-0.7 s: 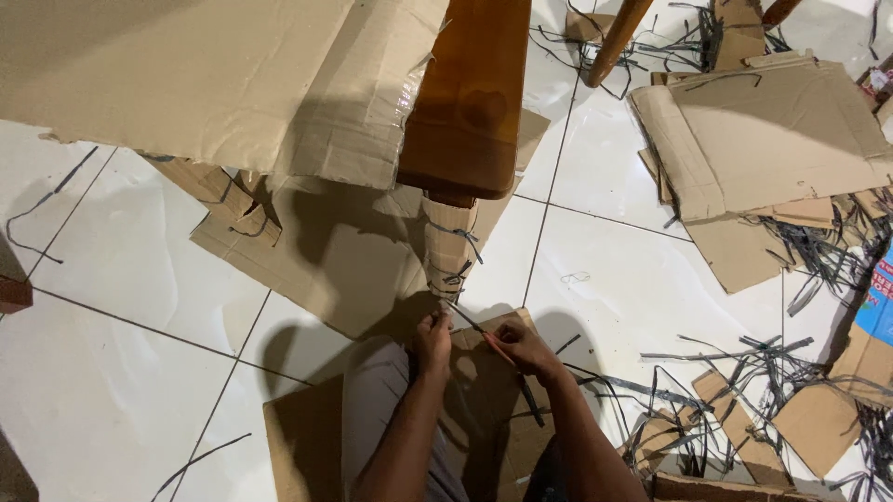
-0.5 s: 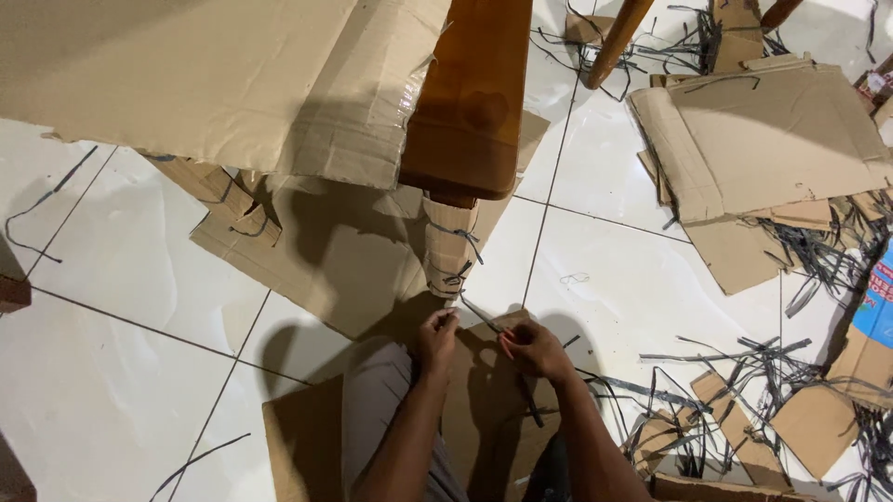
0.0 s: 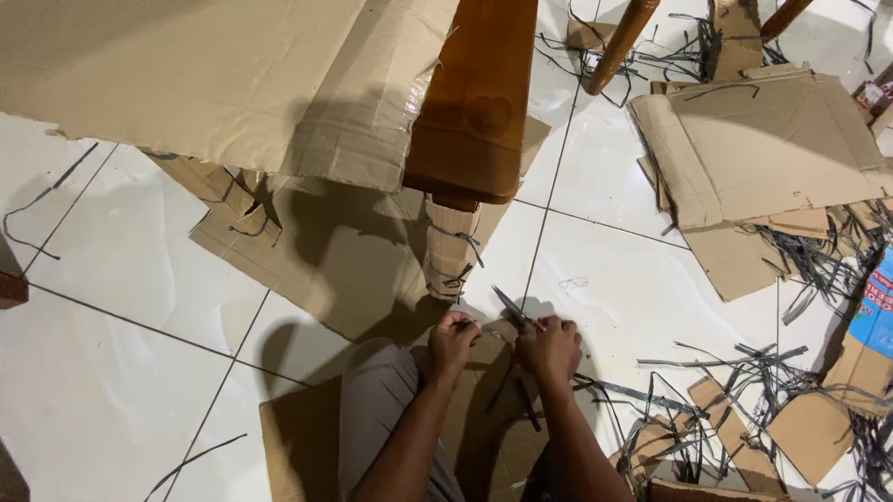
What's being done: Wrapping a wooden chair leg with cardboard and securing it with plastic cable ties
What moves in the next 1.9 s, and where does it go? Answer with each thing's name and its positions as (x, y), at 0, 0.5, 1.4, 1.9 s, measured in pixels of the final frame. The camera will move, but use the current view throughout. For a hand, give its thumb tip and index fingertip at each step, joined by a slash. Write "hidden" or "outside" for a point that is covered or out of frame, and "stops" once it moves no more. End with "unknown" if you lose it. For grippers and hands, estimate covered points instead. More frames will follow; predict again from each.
black plastic tie strand: (486, 332) (478, 325) (461, 284) (444, 286)
left hand: (480, 326)/(472, 322) (470, 318)/(467, 313) (465, 310)/(441, 297) (445, 305)/(430, 290)
right hand: (522, 324)/(538, 326) (480, 321)/(479, 332) (482, 260)/(474, 254) (461, 270)/(453, 269)

